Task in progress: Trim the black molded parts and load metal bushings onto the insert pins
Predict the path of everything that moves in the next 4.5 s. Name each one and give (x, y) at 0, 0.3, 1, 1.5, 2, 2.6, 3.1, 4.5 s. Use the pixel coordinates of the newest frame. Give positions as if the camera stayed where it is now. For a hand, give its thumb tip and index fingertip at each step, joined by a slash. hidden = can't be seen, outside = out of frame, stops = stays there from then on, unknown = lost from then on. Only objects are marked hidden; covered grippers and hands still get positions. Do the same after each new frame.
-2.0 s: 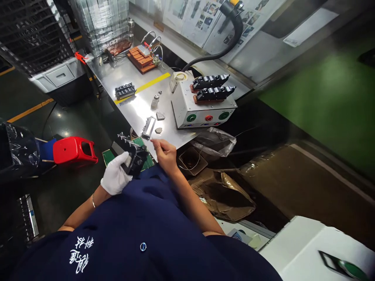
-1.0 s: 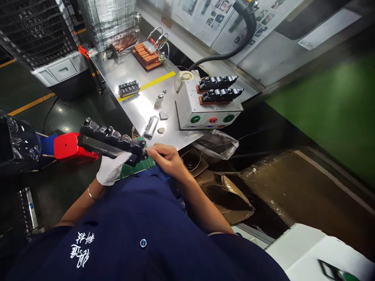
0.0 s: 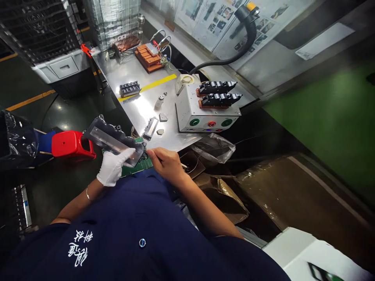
black molded plastic part: (114, 143) (131, 147) (134, 149) (134, 148) (135, 151) (140, 153) (134, 170) (141, 178)
slim trimming knife: (146, 152) (156, 166) (156, 163) (160, 159) (154, 162) (150, 160) (146, 158) (152, 166)
left hand: (136, 148)/(132, 144) (143, 153)/(141, 154) (146, 154)/(145, 153) (141, 150)/(144, 149) (142, 152)/(145, 150) (131, 144)/(131, 148) (140, 154)/(138, 158) (144, 161)/(141, 166)
right hand: (149, 152)/(151, 161) (153, 171)/(164, 176) (153, 165)/(165, 171) (153, 168)/(162, 163) (148, 173)/(162, 165) (143, 153)/(147, 140) (148, 158)/(142, 159) (155, 165)/(166, 177)

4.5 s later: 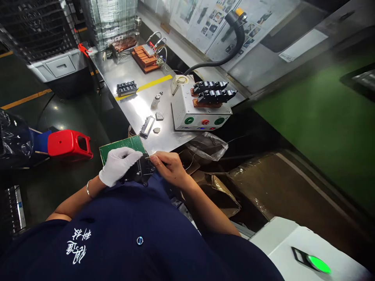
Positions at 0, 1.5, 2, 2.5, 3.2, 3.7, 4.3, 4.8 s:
black molded plastic part: (138, 169) (139, 166) (141, 166) (140, 165) (141, 161) (140, 162) (134, 159) (134, 159)
slim trimming knife: (149, 158) (152, 155) hidden hidden hidden hidden (151, 147) (149, 148)
left hand: (141, 153)/(138, 159) (142, 145)/(138, 152) (146, 149)/(141, 156) (143, 146)/(139, 153) (142, 142)/(138, 150) (143, 139)/(136, 151) (138, 132)/(137, 144) (138, 132)/(135, 145)
right hand: (151, 157)/(162, 168) (155, 155)/(162, 165) (159, 172)/(163, 170) (151, 167)/(166, 167) (152, 162)/(159, 161) (152, 163)/(162, 168) (153, 147)/(152, 151) (150, 148)/(150, 155)

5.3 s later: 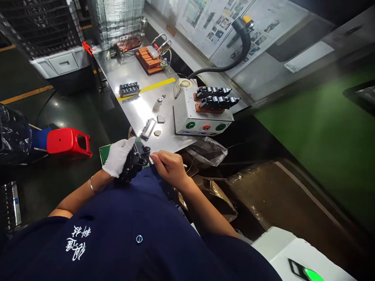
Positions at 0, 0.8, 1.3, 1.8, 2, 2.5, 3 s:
black molded plastic part: (134, 162) (149, 159) (163, 141) (140, 107) (135, 98) (131, 91) (131, 91)
black molded plastic part: (149, 129) (149, 129) (149, 129) (149, 129) (149, 129) (149, 129) (163, 132)
slim trimming knife: (149, 155) hidden hidden (178, 137) (176, 138) (174, 138) (178, 135)
left hand: (137, 136)/(134, 148) (156, 136)/(148, 145) unknown
right hand: (152, 156)/(153, 164) (158, 167)/(174, 171) (176, 138)/(172, 146) (176, 134)/(178, 141) (174, 135)/(175, 141) (171, 136)/(174, 141) (177, 127)/(172, 132)

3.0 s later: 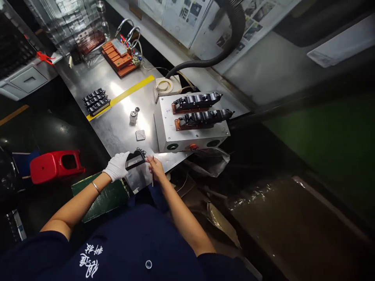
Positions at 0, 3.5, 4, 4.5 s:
black molded plastic part: (135, 159) hidden hidden (72, 244)
slim trimming knife: (150, 165) (85, 250) (84, 257) (72, 261)
right hand: (146, 156)/(144, 159) (77, 256)/(95, 250) (76, 264)/(93, 256) (68, 271)/(83, 269)

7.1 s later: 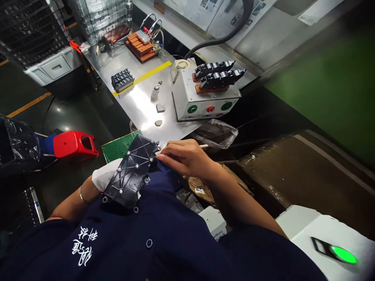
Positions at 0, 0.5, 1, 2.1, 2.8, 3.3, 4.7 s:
black molded plastic part: hidden hidden hidden (133, 171) (135, 171) (132, 137) (123, 149)
slim trimming knife: (164, 151) (159, 151) (160, 152) (156, 151) (158, 144) (166, 150) (138, 144)
right hand: (158, 157)/(163, 161) (153, 155)/(158, 158) (154, 157)/(160, 160) (151, 153)/(157, 158) (153, 144)/(161, 152) (158, 132)/(155, 128) (140, 147)/(137, 147)

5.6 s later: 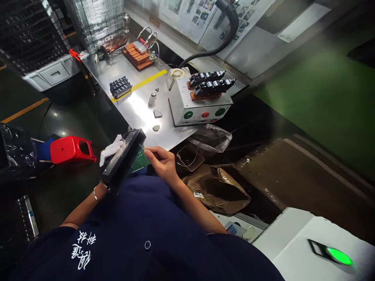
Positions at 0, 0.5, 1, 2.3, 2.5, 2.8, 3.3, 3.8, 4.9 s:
black molded plastic part: (122, 145) (120, 140) (112, 139) (123, 137) (124, 137) (134, 142) (124, 161) (125, 168) (127, 166)
slim trimming knife: (144, 148) (142, 146) (141, 144) (146, 149) (142, 158) (145, 141) (154, 139) (151, 140) (149, 141)
right hand: (145, 152)/(142, 152) (137, 151)/(140, 145) (141, 146)/(139, 148) (147, 149)/(143, 148) (144, 159)/(139, 158) (147, 142)/(144, 141) (157, 143)/(155, 142) (152, 140)/(149, 140) (153, 144)/(148, 143)

